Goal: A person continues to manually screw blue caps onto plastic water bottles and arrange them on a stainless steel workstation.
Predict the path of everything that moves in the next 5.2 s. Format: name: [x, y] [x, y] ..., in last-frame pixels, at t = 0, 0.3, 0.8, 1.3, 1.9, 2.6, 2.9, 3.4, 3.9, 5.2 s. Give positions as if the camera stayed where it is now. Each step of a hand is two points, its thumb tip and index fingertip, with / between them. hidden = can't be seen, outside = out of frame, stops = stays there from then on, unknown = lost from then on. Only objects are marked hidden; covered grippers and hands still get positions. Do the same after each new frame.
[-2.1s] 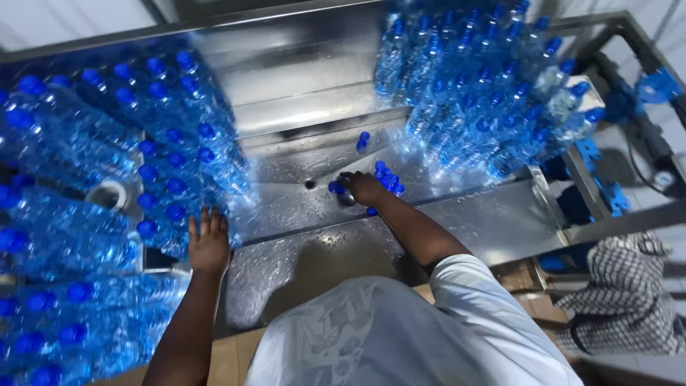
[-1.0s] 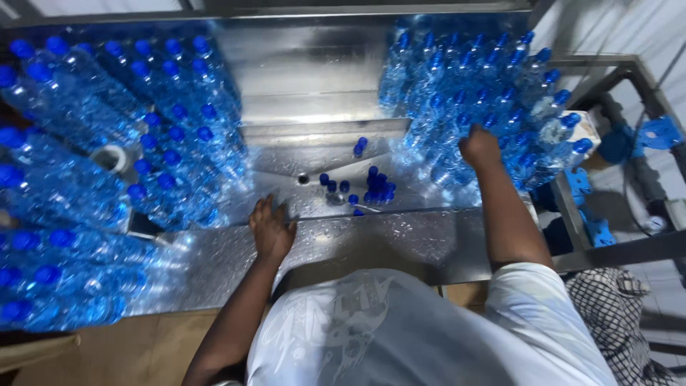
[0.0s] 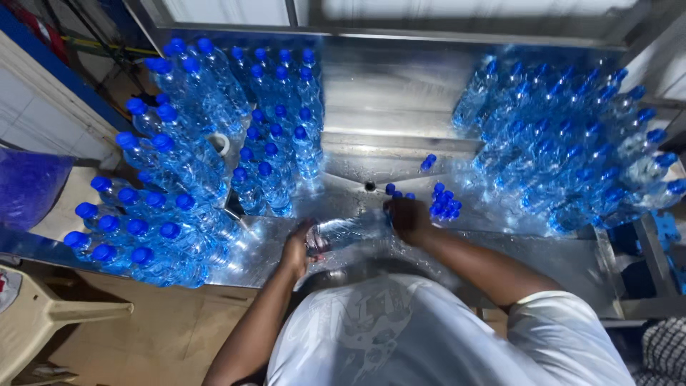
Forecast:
clear plastic water bottle: [348, 229] [328, 234] [343, 220] [296, 181] [300, 170] stops
clear plastic water bottle: hidden hidden hidden hidden hidden [575, 220] [551, 229] [385, 221] [341, 227] [309, 191]
blue bottle cap: [388, 218] [374, 222] [328, 188] [292, 162] [294, 153] stops
blue bottle cap: hidden hidden hidden hidden [392, 184] hidden hidden hidden hidden [321, 167]
left hand: [311, 216]/[315, 223] [295, 225]/[304, 236] [333, 240]/[330, 219] [311, 235]/[284, 200] [342, 230]/[326, 200] [406, 230]/[395, 204] [406, 225]/[394, 205] [354, 207]/[359, 209] [313, 221]/[319, 228] [306, 234]/[317, 225]
right hand: [392, 195]/[387, 196] [368, 227]/[371, 218] [367, 187]/[373, 212] [275, 170]/[285, 152] [381, 193]/[384, 181] [601, 195]/[607, 186] [560, 221]/[565, 216] [429, 200]/[411, 202] [374, 218]/[376, 212] [306, 176]/[307, 168]

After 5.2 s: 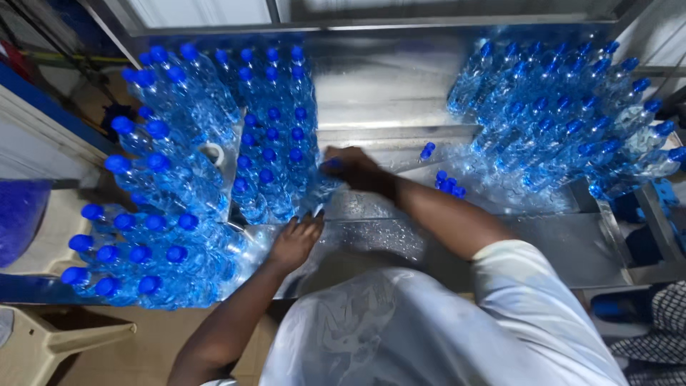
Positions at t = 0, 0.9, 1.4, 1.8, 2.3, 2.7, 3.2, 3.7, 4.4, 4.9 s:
clear plastic water bottle: [319, 191] [302, 195] stops
clear plastic water bottle: hidden hidden [658, 179] [653, 179] [470, 203] [364, 231] [303, 243] [308, 236] [308, 232] [239, 231]
blue bottle cap: [331, 165] [295, 175] stops
blue bottle cap: hidden hidden hidden hidden [532, 191] [401, 216] [347, 226] [345, 212] [284, 212] [230, 211]
left hand: [321, 234]/[330, 224] [372, 229]/[370, 217] [401, 223]/[400, 213] [420, 224]/[418, 213] [400, 203]/[404, 202] [342, 232]/[336, 228] [265, 251]/[271, 254] [267, 247]/[273, 248] [295, 287]/[310, 280] [277, 251]/[279, 234]
right hand: [317, 176]/[316, 168] [398, 185]/[401, 180] outside [657, 143]/[666, 144] [517, 188]/[516, 187] [395, 226]/[376, 201] [331, 219]/[341, 228] [339, 215]/[331, 209] [321, 194]/[322, 206] [216, 228]/[217, 199]

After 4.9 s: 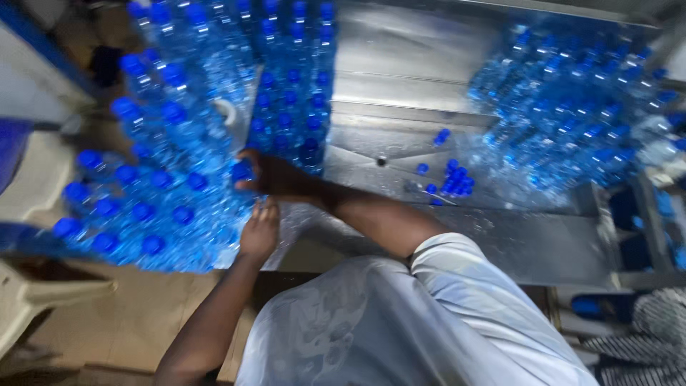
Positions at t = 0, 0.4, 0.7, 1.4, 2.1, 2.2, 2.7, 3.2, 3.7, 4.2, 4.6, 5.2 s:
clear plastic water bottle: hidden hidden hidden [573, 173] [400, 201] [385, 203] [332, 230] [330, 229] [314, 222] [274, 229] [236, 218] [236, 218]
blue bottle cap: [422, 168] [434, 162] [443, 157] hidden hidden hidden hidden hidden [357, 190] [294, 200] [219, 203] [219, 203]
left hand: [280, 219]/[282, 202] [303, 201]/[296, 197] [365, 207]/[351, 198] [406, 205]/[399, 194] [354, 191]/[367, 188] [349, 202]/[360, 191] [299, 228]/[306, 236] [295, 230]/[306, 238] [277, 227]/[287, 227] [284, 247]/[256, 233] [267, 229]/[220, 231] [352, 207]/[331, 201]
right hand: [225, 188]/[227, 157] [404, 163]/[409, 152] [436, 158]/[434, 145] [583, 144]/[593, 139] [440, 170]/[425, 168] [417, 173]/[404, 175] [360, 200]/[369, 191] [358, 195]/[355, 192] [352, 179]/[355, 189] [284, 191]/[299, 197] [389, 144]/[386, 146] [453, 187]/[451, 169]

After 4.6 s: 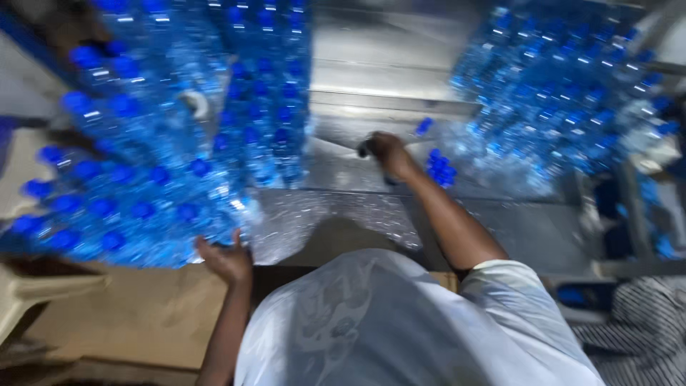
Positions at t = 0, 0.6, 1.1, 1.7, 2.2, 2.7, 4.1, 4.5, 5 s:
clear plastic water bottle: hidden hidden [574, 153] [498, 171] [360, 189] [308, 203] [280, 227] [206, 260] [187, 247]
blue bottle cap: hidden hidden hidden [529, 169] [401, 152] hidden [297, 207] [196, 256] [155, 240]
left hand: [242, 227]/[192, 231] [327, 203]/[304, 198] [350, 193]/[337, 180] [369, 183]/[360, 179] [332, 195]/[344, 203] [278, 217]/[292, 222] [280, 272]/[261, 263] [217, 248]/[175, 251] [219, 248]/[169, 263]
right hand: [361, 137]/[359, 140] [433, 179]/[432, 161] [602, 118]/[624, 111] [511, 166]/[515, 164] [399, 131]/[394, 140] [324, 151]/[324, 164] [283, 185]/[294, 201] [195, 277]/[222, 245] [409, 131]/[416, 133]

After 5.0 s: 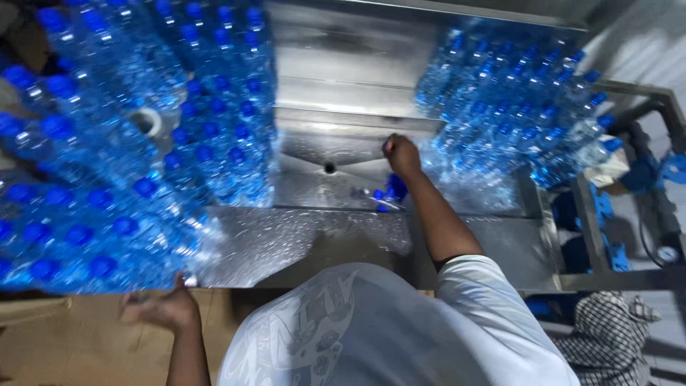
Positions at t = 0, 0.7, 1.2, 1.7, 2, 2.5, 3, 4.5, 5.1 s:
clear plastic water bottle: [437, 80] [437, 80] [435, 76] [387, 124] [328, 227] [325, 228] [298, 245] [210, 210] [210, 210]
blue bottle cap: [388, 146] [432, 113] hidden hidden hidden hidden [339, 221] [187, 191] [187, 191]
left hand: [178, 269]/[122, 287] [261, 242]/[235, 239] [255, 258]/[233, 253] [284, 218]/[285, 215] [276, 212]/[307, 220] [280, 222]/[300, 229] [263, 242]/[275, 255] [263, 231]/[265, 218] [305, 231]/[298, 219]
right hand: [376, 149]/[382, 151] [425, 103]/[424, 103] [449, 42]/[452, 32] [398, 109]/[397, 114] [373, 198]/[360, 195] [364, 202]/[351, 194] [338, 224]/[338, 210] [305, 167]/[304, 152] [409, 122]/[412, 115]

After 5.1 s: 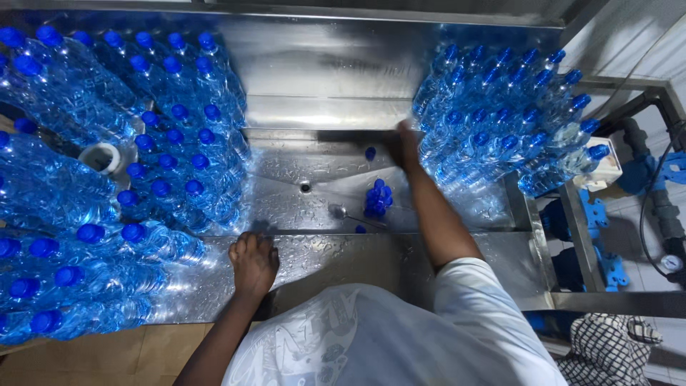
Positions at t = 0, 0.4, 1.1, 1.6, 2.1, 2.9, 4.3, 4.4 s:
clear plastic water bottle: hidden [436, 150] [288, 249] [257, 254] [256, 261] [226, 297] [149, 277] [149, 277]
blue bottle cap: hidden hidden hidden [289, 222] [292, 238] [269, 262] [107, 276] [107, 276]
blue bottle cap: [360, 228] [360, 228] hidden hidden hidden hidden hidden [389, 184]
left hand: [279, 254]/[272, 242] [289, 252]/[280, 237] [226, 234]/[258, 235] [208, 258]/[225, 255] [215, 256]/[221, 258] [198, 370]/[213, 345] [253, 248]/[230, 250] [262, 243]/[241, 241]
right hand: [382, 134]/[386, 127] [439, 116]/[441, 106] [337, 201]/[327, 201] [298, 222]/[297, 210] [288, 233]/[289, 224] [264, 247]/[269, 257] [356, 212]/[353, 214] [382, 186]/[373, 189]

